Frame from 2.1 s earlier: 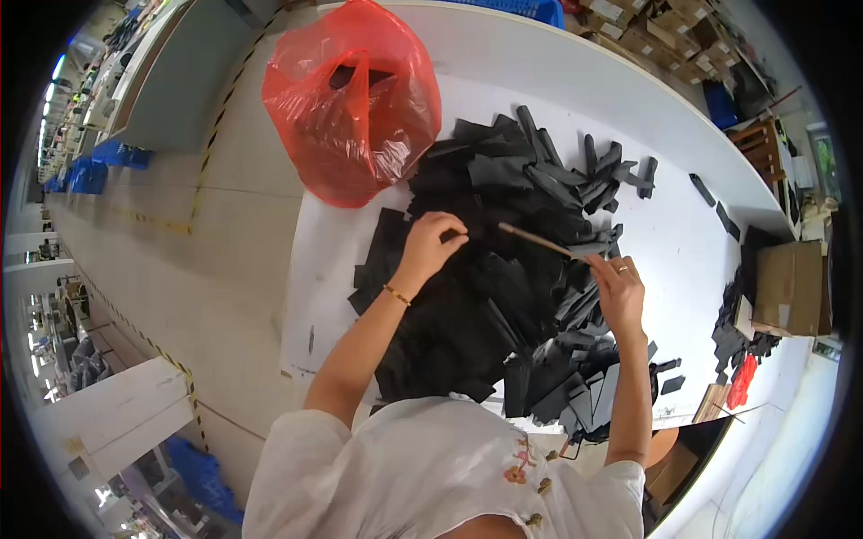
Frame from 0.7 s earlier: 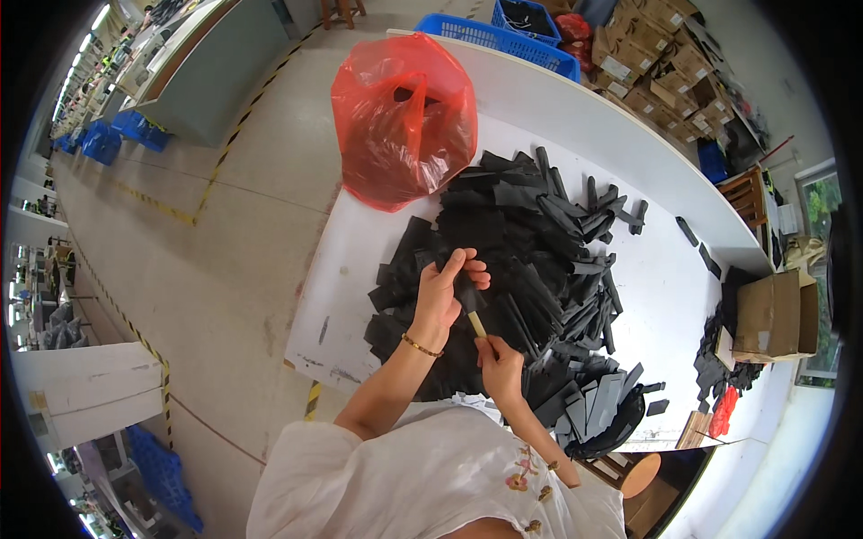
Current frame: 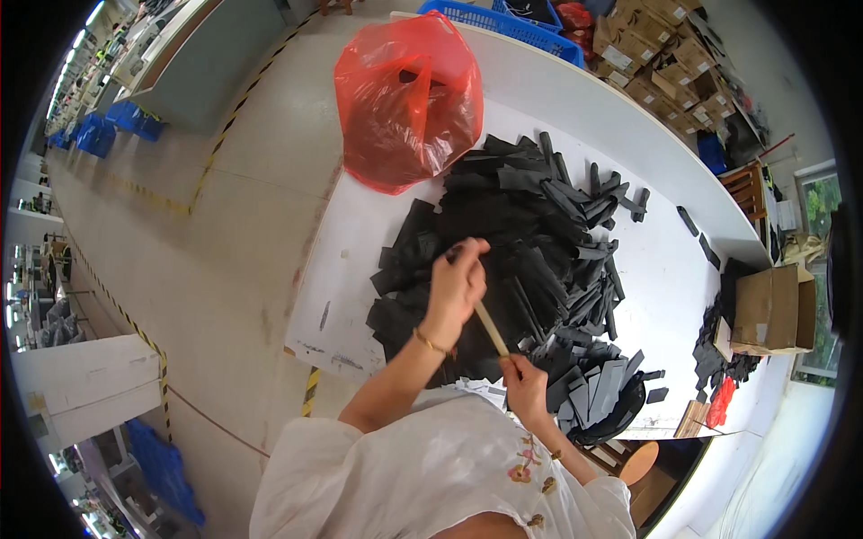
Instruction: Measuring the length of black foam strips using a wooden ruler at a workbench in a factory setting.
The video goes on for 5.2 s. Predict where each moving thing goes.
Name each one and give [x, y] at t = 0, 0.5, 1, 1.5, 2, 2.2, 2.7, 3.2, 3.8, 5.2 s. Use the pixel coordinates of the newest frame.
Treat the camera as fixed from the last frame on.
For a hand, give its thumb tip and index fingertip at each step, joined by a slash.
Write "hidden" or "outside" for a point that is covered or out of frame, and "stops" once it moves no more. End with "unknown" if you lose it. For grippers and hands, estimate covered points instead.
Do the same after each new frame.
wooden ruler stick: [488, 326] [508, 263] [622, 230] [634, 177] [539, 248] [533, 261] [472, 265] [486, 344] [561, 260] [548, 237]
black strip: [456, 256] [492, 294] [547, 287] [594, 196] hidden hidden hidden hidden hidden hidden
black strip: hidden hidden hidden [489, 235] [482, 231] [532, 251] [463, 248] [459, 284] [539, 293] hidden
left hand: [472, 242]/[484, 249] [473, 248]/[484, 254] [534, 306]/[529, 329] [490, 229]/[487, 220] [483, 236]/[481, 227] [529, 276]/[531, 264] [470, 246]/[480, 248] [430, 199]/[444, 214] [537, 296]/[535, 314] [482, 208]/[486, 203]
right hand: [503, 361]/[501, 363] [494, 308]/[503, 302] [571, 258]/[573, 269] [632, 213]/[635, 208] [588, 271]/[580, 256] [537, 279]/[535, 260] [487, 308]/[489, 297] [503, 385]/[508, 389] [546, 270]/[544, 273] [593, 266]/[592, 254]

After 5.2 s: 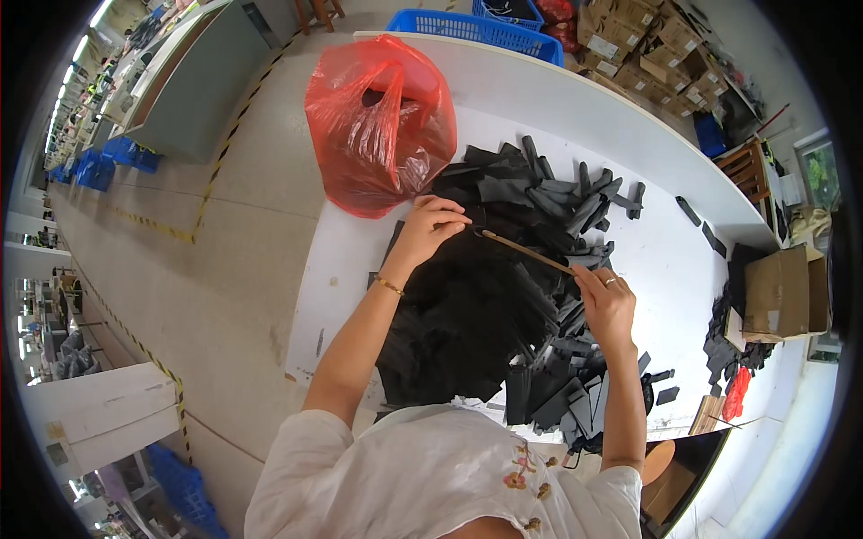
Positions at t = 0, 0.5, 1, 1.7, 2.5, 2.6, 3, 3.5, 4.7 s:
wooden ruler stick: [531, 253] [517, 281] [460, 296] [545, 292] [616, 176] [565, 213] [526, 242] [461, 260] [534, 250]
black strip: [471, 226] [500, 259] [445, 277] [483, 308] [588, 205] hidden hidden hidden hidden
black strip: hidden hidden hidden hidden hidden [460, 214] [467, 220] [453, 255] [519, 313]
left hand: [462, 227]/[466, 221] [513, 290]/[518, 279] [450, 263]/[461, 258] [457, 253]/[470, 255] [469, 227]/[466, 218] [464, 215]/[461, 205] [464, 219]/[464, 213] [461, 251]/[475, 246] [520, 309]/[522, 319]
right hand: [581, 280]/[579, 268] [519, 302]/[517, 282] [476, 332]/[477, 324] [497, 314]/[500, 310] [622, 219]/[629, 216] [597, 247]/[597, 239] [568, 266]/[566, 256] [493, 305]/[492, 287] [534, 291]/[533, 291]

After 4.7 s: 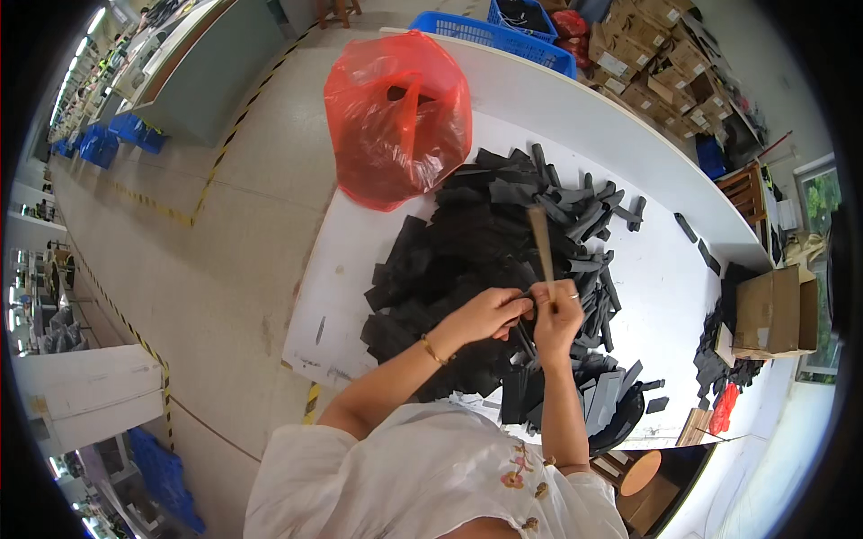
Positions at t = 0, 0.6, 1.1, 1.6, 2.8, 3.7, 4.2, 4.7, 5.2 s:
wooden ruler stick: [543, 249] [564, 210] [536, 245] [468, 263] [470, 288] [532, 287] [702, 242] [570, 235] [586, 258]
black strip: hidden [463, 209] [507, 230] [460, 253] [453, 244] [502, 309] [621, 245] hidden hidden
black strip: hidden hidden hidden hidden hidden hidden hidden [511, 206] [533, 221]
left hand: [527, 304]/[527, 315] [467, 210]/[465, 200] [499, 230]/[501, 225] [471, 249]/[481, 257] [454, 233]/[467, 237] [490, 255]/[501, 260] [539, 289]/[535, 304] [508, 207]/[510, 201] [532, 221]/[533, 217]
right hand: [541, 288]/[541, 288] [595, 246]/[594, 240] [555, 258]/[554, 243] [491, 308]/[491, 301] [475, 314]/[478, 310] [511, 317]/[517, 323] [663, 245]/[649, 253] [601, 266]/[602, 259] [618, 282]/[619, 274]

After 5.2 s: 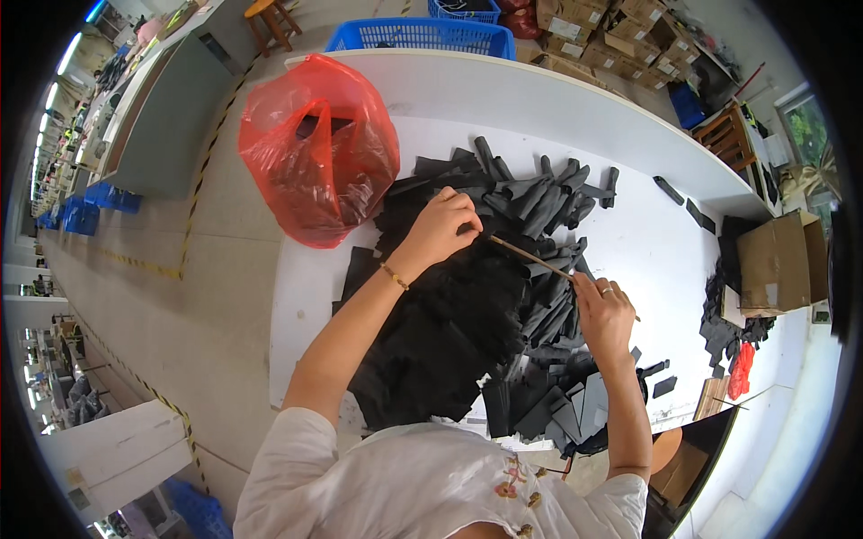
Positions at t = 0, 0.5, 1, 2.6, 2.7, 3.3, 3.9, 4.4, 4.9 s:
wooden ruler stick: [542, 264] [541, 288] [452, 284] [468, 369] [464, 371] [501, 337] [639, 274] [536, 253] [527, 253]
black strip: [475, 233] [483, 247] [458, 275] [459, 297] [455, 293] [452, 335] [530, 327] [605, 255] [605, 255]
left hand: [474, 233]/[474, 228] [481, 254]/[482, 250] [452, 296]/[469, 292] [421, 291]/[442, 296] [420, 288]/[439, 296] [400, 275]/[413, 281] [496, 372]/[485, 393] [478, 233]/[478, 223] [483, 233]/[482, 227]
right hand: [583, 286]/[584, 276] [578, 311]/[576, 296] [478, 340]/[475, 318] [477, 403]/[477, 404] [475, 404]/[474, 405] [446, 375]/[451, 372] [572, 292]/[561, 301] [576, 280]/[575, 271] [569, 279]/[568, 268]

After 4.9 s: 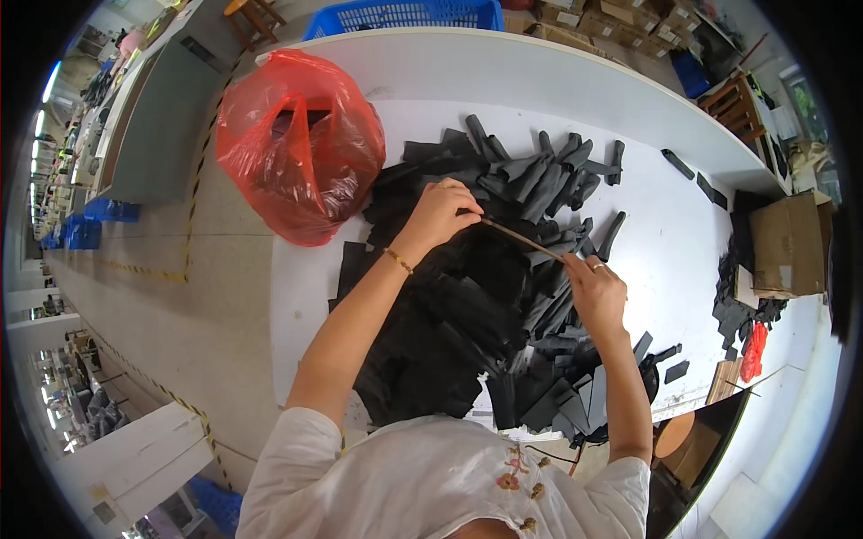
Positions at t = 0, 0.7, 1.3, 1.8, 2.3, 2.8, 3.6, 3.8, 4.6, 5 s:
wooden ruler stick: [526, 241] [537, 273] [530, 292] [526, 295] [443, 272] [446, 349] [519, 265] [622, 209] [558, 213] [492, 270]
black strip: [473, 217] [475, 236] [471, 249] [482, 271] [438, 272] [410, 312] [485, 307] [523, 276] hidden hidden
left hand: [477, 221]/[476, 214] [472, 241]/[475, 235] [466, 246]/[470, 241] [481, 268]/[485, 263] [447, 284]/[461, 278] [393, 249]/[412, 254] [486, 322]/[486, 330] [499, 308]/[499, 327] [436, 194]/[436, 191] [421, 194]/[419, 197]
right hand: [573, 268]/[571, 257] [585, 311]/[586, 300] [580, 328]/[579, 316] [559, 320]/[558, 309] [465, 331]/[465, 319] [467, 401]/[465, 398] [505, 298]/[506, 302] [562, 240]/[556, 250] [564, 263]/[567, 258] [528, 318]/[526, 304]

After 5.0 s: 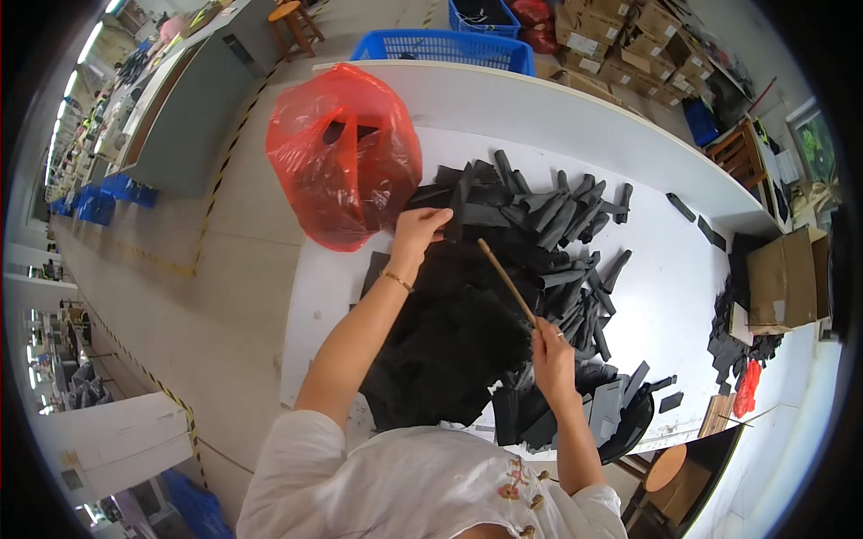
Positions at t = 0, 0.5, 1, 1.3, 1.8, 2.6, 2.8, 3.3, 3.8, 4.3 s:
wooden ruler stick: [510, 286] [491, 317] [452, 295] [462, 340] [488, 381] [698, 222] [627, 175] [514, 250] [518, 306] [521, 317]
black strip: [458, 205] [459, 244] [445, 281] [448, 284] [448, 315] [619, 234] [598, 199] [563, 164] stops
black strip: hidden hidden hidden hidden hidden hidden hidden [468, 223] [479, 276] [481, 285]
left hand: [450, 214]/[448, 217] [452, 256]/[448, 261] [449, 298]/[463, 299] [445, 282]/[459, 287] [399, 249]/[416, 259] [487, 311]/[488, 333] [445, 219]/[445, 227] [463, 218]/[460, 219] [484, 267]/[479, 265] [486, 272]/[483, 269]
right hand: [539, 331]/[538, 318] [505, 348]/[505, 335] [469, 348]/[467, 331] [464, 365]/[462, 360] [496, 418]/[506, 419] [644, 224]/[636, 225] [618, 217]/[619, 220] [545, 295]/[544, 287] [548, 349]/[549, 341] [548, 358]/[549, 350]

